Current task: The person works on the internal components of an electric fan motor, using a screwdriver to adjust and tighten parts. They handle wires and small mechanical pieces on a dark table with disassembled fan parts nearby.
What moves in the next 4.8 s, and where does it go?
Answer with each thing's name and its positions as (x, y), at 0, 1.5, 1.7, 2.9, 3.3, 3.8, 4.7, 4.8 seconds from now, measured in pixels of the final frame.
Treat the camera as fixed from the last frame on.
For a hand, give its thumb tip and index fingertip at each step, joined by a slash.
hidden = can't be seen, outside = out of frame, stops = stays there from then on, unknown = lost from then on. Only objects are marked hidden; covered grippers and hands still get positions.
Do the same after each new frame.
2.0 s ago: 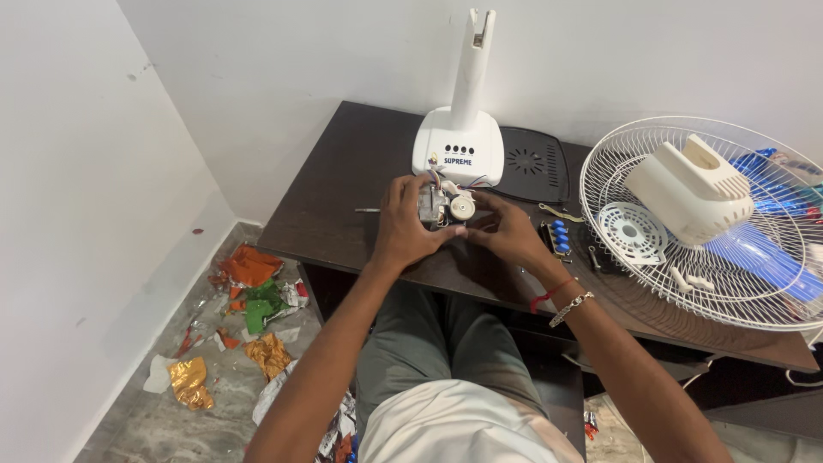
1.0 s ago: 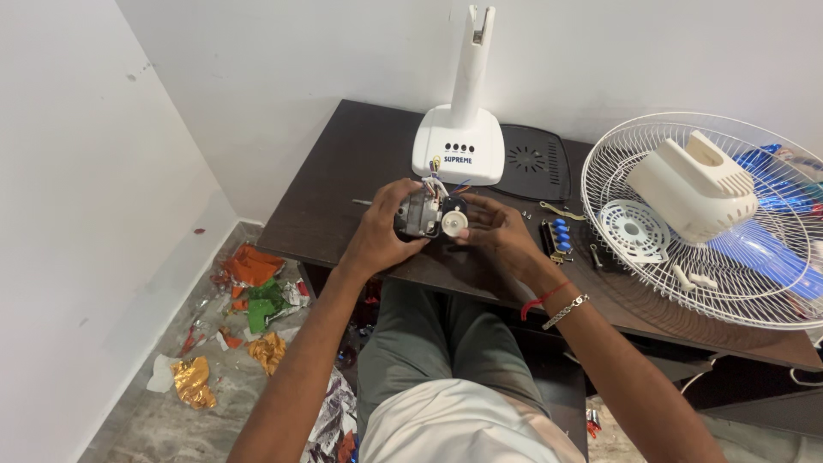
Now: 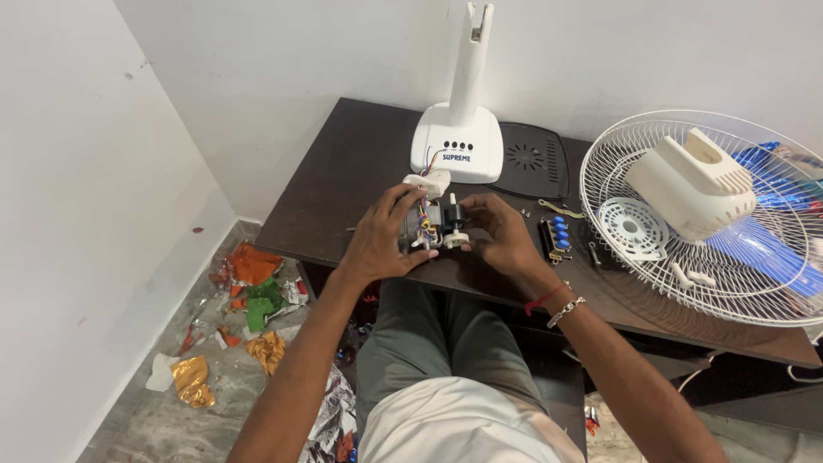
grey metal fan motor: (423, 224) (408, 196) stops
white plastic neck bracket: (428, 183) (397, 167) stops
left hand: (436, 256)/(420, 192) (417, 218)/(396, 175) stops
right hand: (463, 249)/(461, 208) (513, 257)/(522, 245) (517, 253)/(522, 245) (591, 264)/(598, 251) (587, 269)/(598, 256) (546, 246)/(572, 220) (560, 241)/(577, 231) (544, 239)/(562, 230)

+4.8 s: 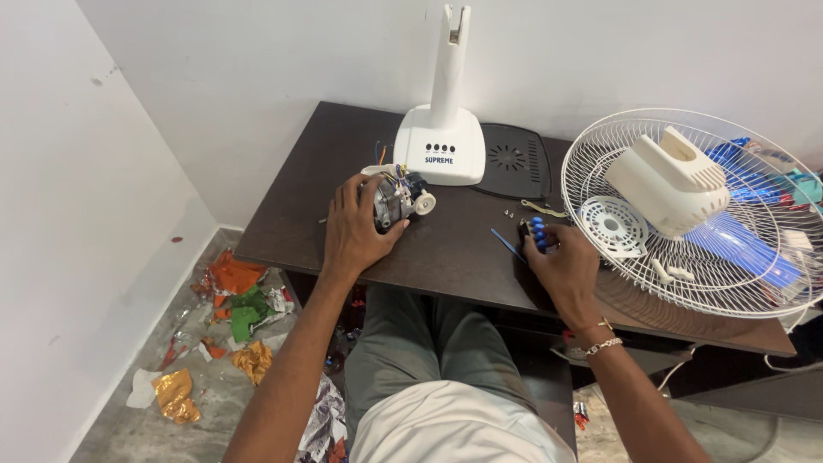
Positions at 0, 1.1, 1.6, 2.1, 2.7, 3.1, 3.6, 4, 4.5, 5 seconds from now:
grey metal fan motor: (393, 198) (391, 206) (381, 203) (384, 202) (385, 202) (378, 205) (382, 196) (381, 190) (409, 207) (393, 205)
white plastic neck bracket: (378, 170) (405, 178) (401, 178) (402, 178) (401, 172) (398, 163) (400, 150) (387, 150) (378, 165) (369, 181)
left hand: (404, 225)/(378, 178) (389, 231)/(374, 173) (334, 209)/(306, 175) (344, 200)/(320, 177) (343, 199)/(323, 177) (345, 205)/(329, 177) (356, 215)/(355, 185) (356, 209)/(353, 185) (386, 224)/(386, 200) (422, 229)/(372, 179)
right hand: (528, 237)/(545, 227) (455, 220)/(459, 190) (410, 230)/(419, 184) (417, 235)/(417, 182) (421, 235)/(420, 190) (419, 235)/(419, 201) (428, 225)/(425, 180) (424, 196)/(427, 159) (446, 159)/(461, 156) (436, 172)/(453, 157)

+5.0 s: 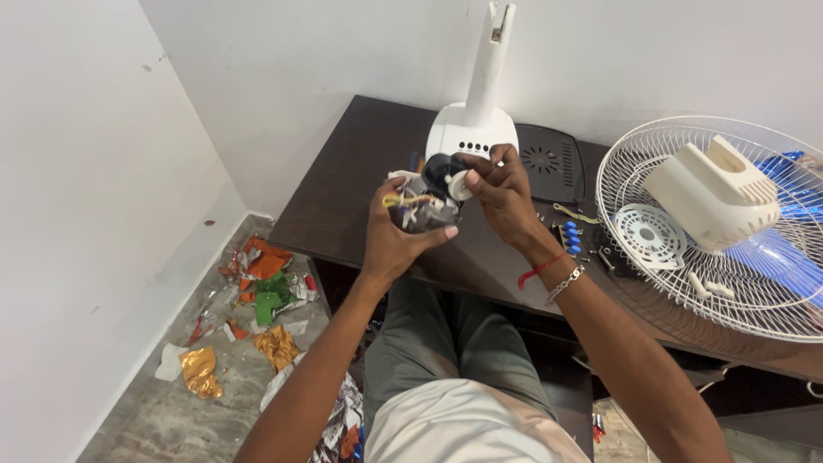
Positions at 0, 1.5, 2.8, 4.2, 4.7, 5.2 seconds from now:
grey metal fan motor: (426, 203) (430, 216) (403, 200) (402, 206) (405, 204) (410, 202)
white plastic neck bracket: (404, 177) (510, 130) (483, 212) (474, 225) (471, 203) (473, 211)
left hand: (455, 229)/(406, 176) (448, 255)/(421, 174) (421, 215)/(376, 178) (406, 197)/(403, 179) (410, 195)/(399, 181) (416, 189)/(393, 181)
right hand: (471, 172)/(490, 158) (520, 95)/(530, 71) (490, 193)/(493, 186) (487, 217)/(484, 201) (492, 197)/(481, 191) (468, 220)/(479, 199)

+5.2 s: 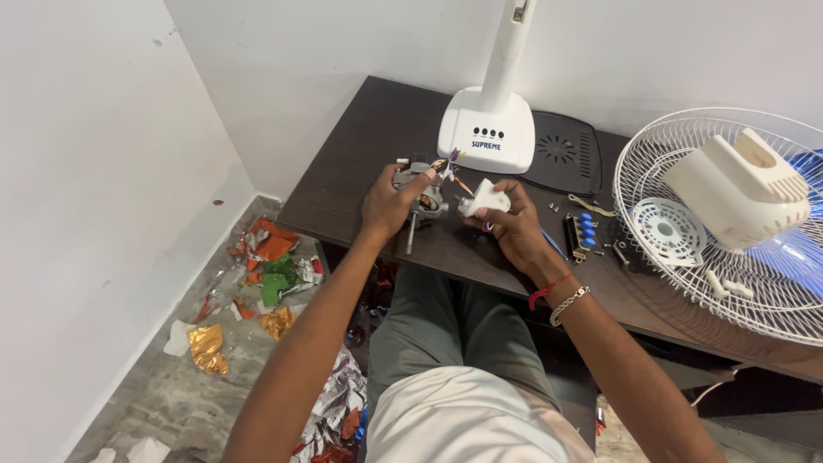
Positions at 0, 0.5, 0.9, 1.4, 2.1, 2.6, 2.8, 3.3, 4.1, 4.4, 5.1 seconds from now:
grey metal fan motor: (422, 190) (425, 190) (427, 190) (429, 187) (433, 188) (436, 186) (434, 187) (435, 184) (437, 188) stops
left hand: (428, 176)/(405, 169) (431, 174)/(409, 170) (431, 173)/(410, 169) (432, 176)/(411, 172) (451, 187)/(418, 170) (446, 185)/(419, 164) (448, 186)/(418, 163) (449, 187)/(425, 168) (450, 191)/(428, 173) (444, 192)/(430, 168) (441, 197)/(429, 169)
right hand: (481, 211)/(493, 189) (486, 209)/(501, 168) (486, 204)/(506, 166) (477, 217)/(488, 192) (469, 230)/(494, 203) (476, 225)/(477, 195) (476, 225)/(476, 203) (475, 229)/(472, 213) (471, 225)/(478, 205) stops

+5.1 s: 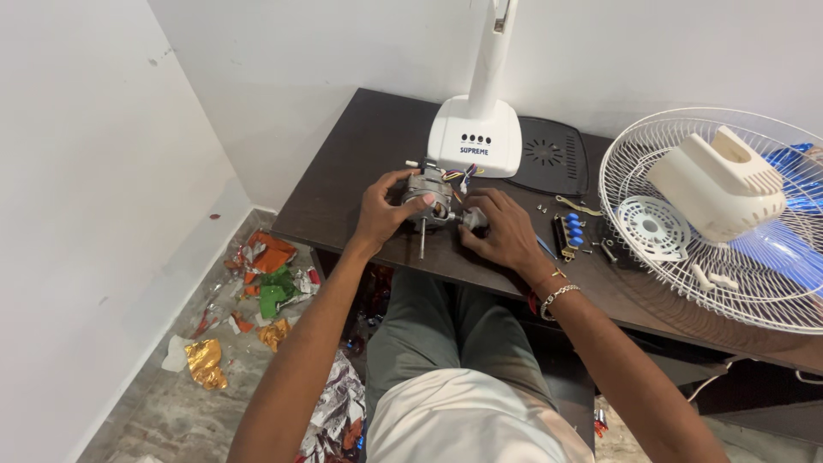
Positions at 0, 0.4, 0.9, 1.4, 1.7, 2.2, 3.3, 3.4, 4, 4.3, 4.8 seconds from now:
white plastic neck bracket: (473, 216) (475, 216) (475, 220) (475, 219) (474, 221) (476, 212) (482, 216) (478, 208) (484, 207) (483, 203) (491, 203)
left hand: (431, 201)/(419, 175) (434, 209)/(417, 176) (439, 213)/(416, 179) (444, 219)/(415, 182) (441, 214)/(416, 185) (439, 213)/(420, 190) (441, 211)/(415, 183) stops

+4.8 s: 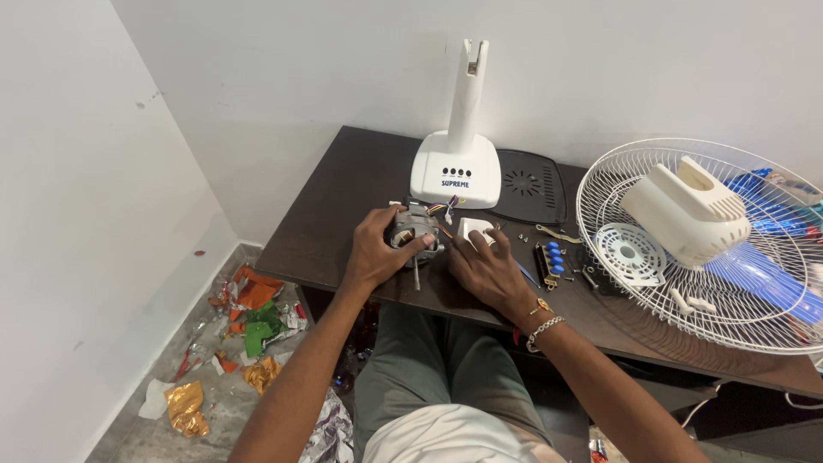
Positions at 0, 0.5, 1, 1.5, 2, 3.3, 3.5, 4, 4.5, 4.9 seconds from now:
white plastic neck bracket: (475, 231) (467, 234) (459, 246) (460, 246) (459, 246) (463, 247) (461, 247) (462, 251) (461, 249) (460, 244)

